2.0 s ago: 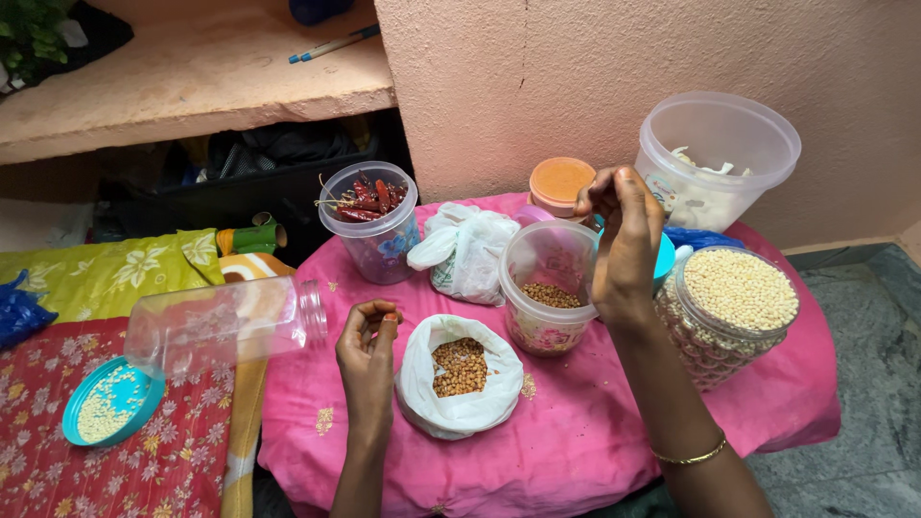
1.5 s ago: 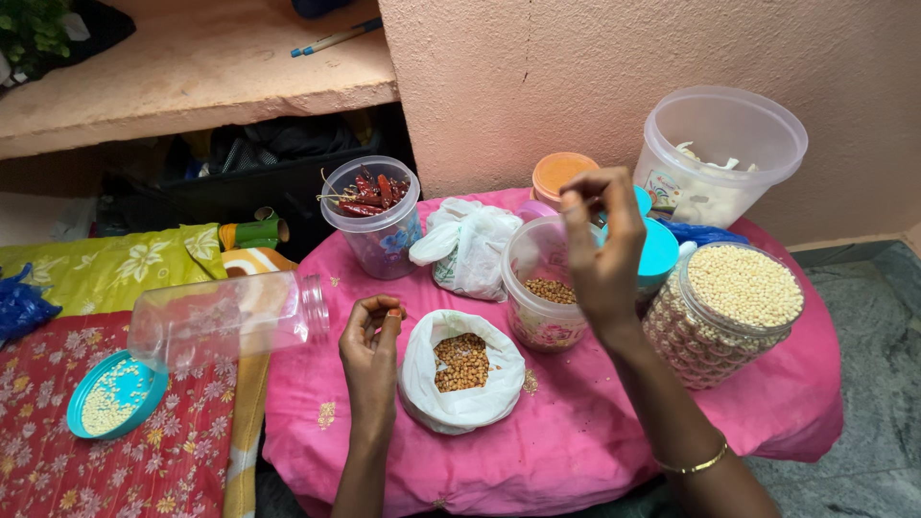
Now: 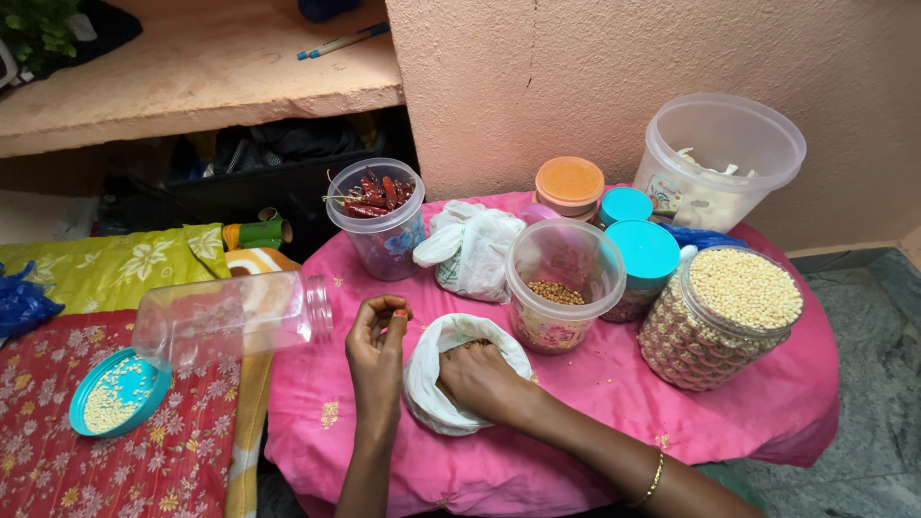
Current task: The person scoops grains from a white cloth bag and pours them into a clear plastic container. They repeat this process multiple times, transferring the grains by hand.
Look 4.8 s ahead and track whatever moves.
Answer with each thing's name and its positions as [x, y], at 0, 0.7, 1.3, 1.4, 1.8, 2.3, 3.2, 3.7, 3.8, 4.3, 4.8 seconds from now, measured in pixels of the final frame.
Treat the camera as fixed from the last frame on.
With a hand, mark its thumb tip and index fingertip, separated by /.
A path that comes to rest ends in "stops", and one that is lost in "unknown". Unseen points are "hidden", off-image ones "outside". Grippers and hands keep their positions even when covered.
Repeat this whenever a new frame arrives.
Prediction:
right hand: [441, 378]/[453, 373] [440, 338]/[447, 353] [439, 339]/[449, 357] [437, 336]/[455, 356] [454, 299]/[474, 328] [674, 166]/[653, 202] [668, 160]/[641, 190] [610, 185]/[583, 211] [605, 195]/[575, 221] [493, 308]/[494, 308] [473, 366]/[455, 342]

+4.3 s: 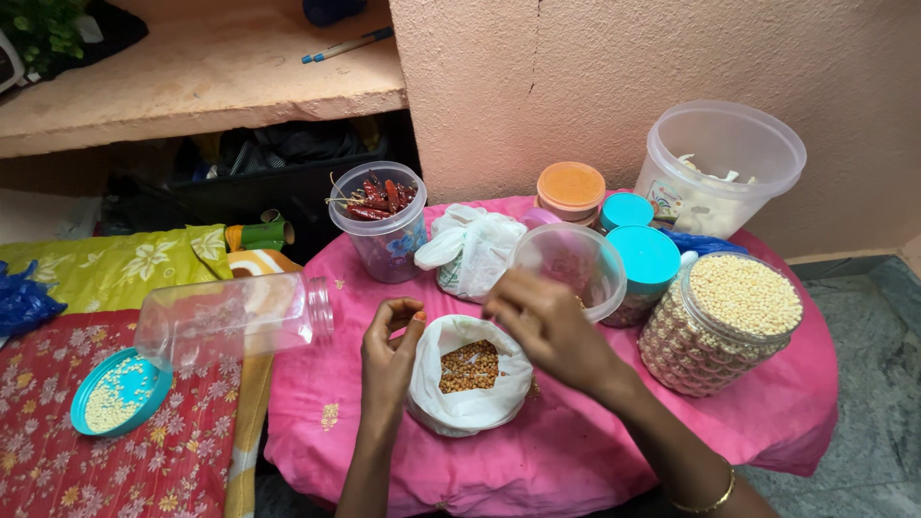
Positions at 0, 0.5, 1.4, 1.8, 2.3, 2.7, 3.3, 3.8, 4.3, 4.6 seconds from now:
right hand: [496, 311]/[497, 312] [475, 369]/[457, 345] [462, 376]/[456, 372] [449, 380]/[464, 353] [447, 373]/[457, 365] [446, 337]/[459, 353] [450, 321]/[466, 342] [478, 267]/[491, 293] [651, 175]/[644, 199] [671, 172]/[656, 194]

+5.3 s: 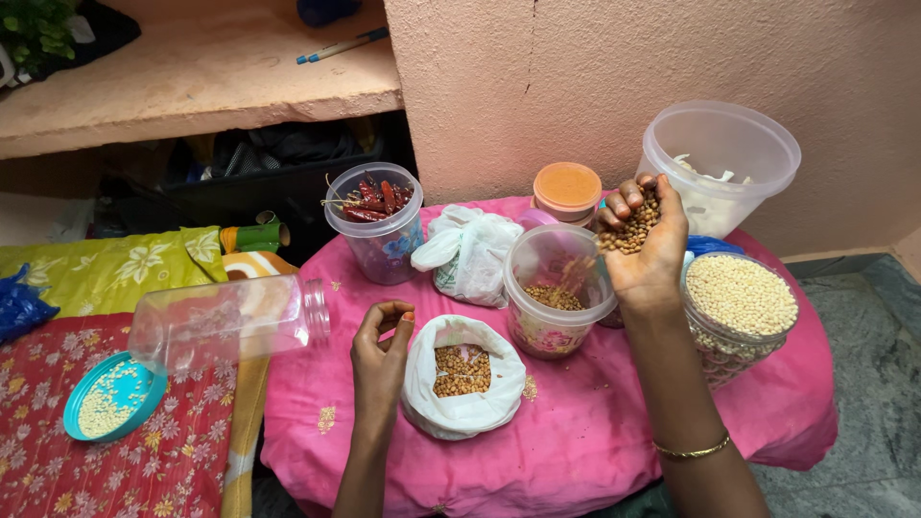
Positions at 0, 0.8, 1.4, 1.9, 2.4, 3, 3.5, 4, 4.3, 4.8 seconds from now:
right hand: [664, 174]/[647, 188] [661, 170]/[641, 187] [655, 168]/[629, 196] [607, 182]/[581, 208] [451, 355]/[449, 345] [454, 364]/[443, 344] [432, 386]/[441, 359] [433, 408]/[448, 377] [430, 397]/[441, 365] [430, 393]/[442, 366]

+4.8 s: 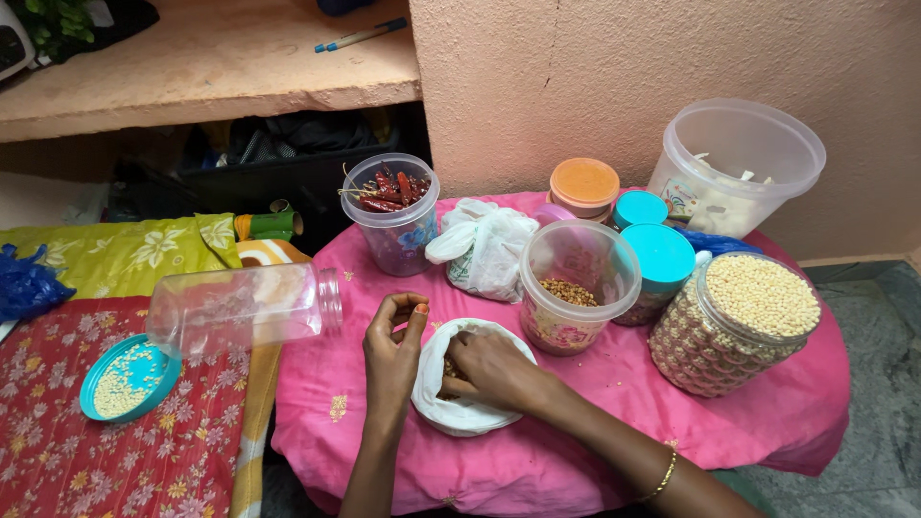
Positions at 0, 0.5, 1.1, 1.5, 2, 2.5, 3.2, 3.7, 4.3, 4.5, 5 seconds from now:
right hand: [442, 383]/[454, 357] [446, 350]/[459, 354] [455, 306]/[480, 330] [607, 202]/[613, 244] [674, 167]/[652, 204] [668, 170]/[639, 198] [666, 174]/[642, 201] [594, 214]/[577, 235] [543, 260]/[544, 262] [483, 340]/[489, 332] [461, 370]/[457, 352]

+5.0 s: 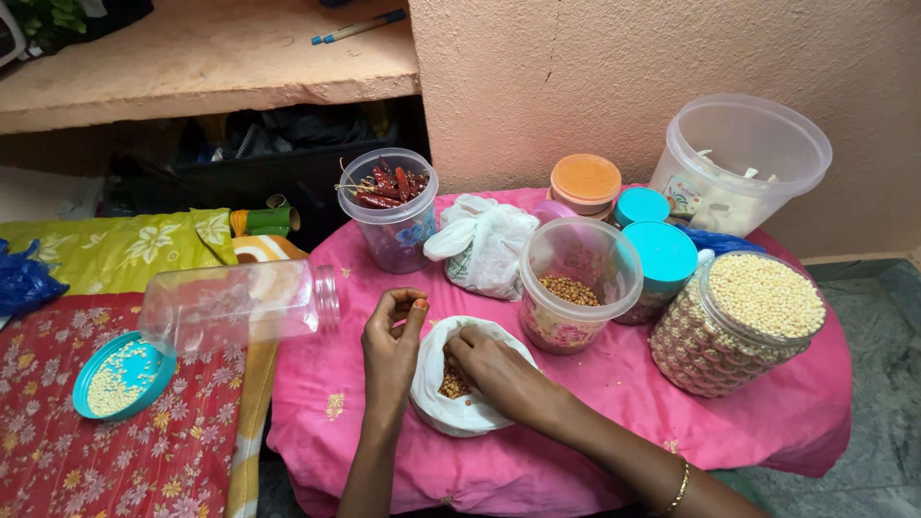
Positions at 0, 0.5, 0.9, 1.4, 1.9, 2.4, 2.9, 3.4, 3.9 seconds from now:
right hand: [461, 368]/[457, 350] [450, 381]/[453, 366] [450, 354]/[462, 356] [454, 332]/[465, 347] [450, 323]/[469, 345] [606, 208]/[612, 245] [699, 157]/[674, 182] [700, 158]/[672, 184] [689, 159]/[660, 189]

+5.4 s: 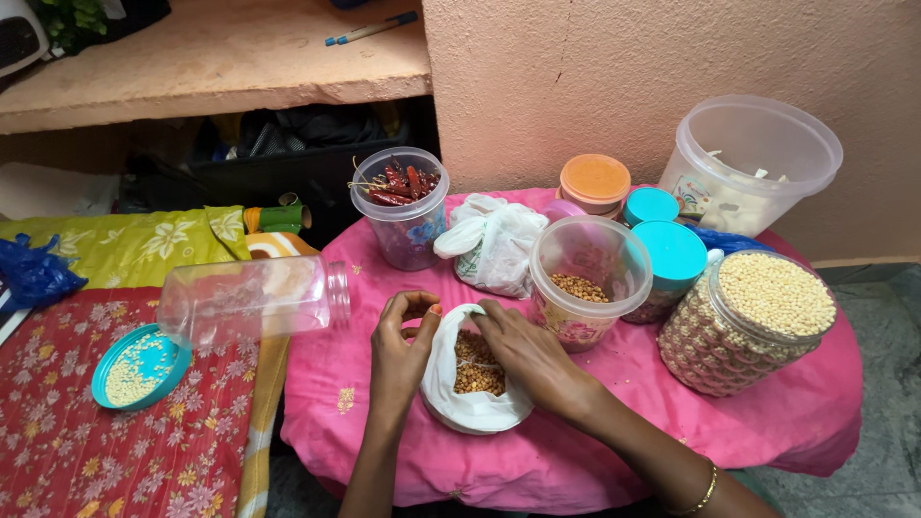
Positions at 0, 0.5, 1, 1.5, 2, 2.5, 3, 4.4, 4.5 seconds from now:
left hand: [435, 309]/[433, 301] [434, 312]/[429, 302] [461, 348]/[429, 311] [438, 362]/[428, 317] [421, 346]/[414, 310] [419, 316]/[401, 302] [456, 378]/[465, 335] [418, 318]/[410, 302] [417, 317]/[408, 302]
right hand: [501, 349]/[477, 311] [493, 345]/[469, 313] [503, 419]/[479, 389] [510, 439]/[496, 405] [501, 415]/[475, 394] [483, 384]/[477, 364] [497, 384]/[474, 328] [448, 338]/[467, 350] [446, 326]/[468, 352]

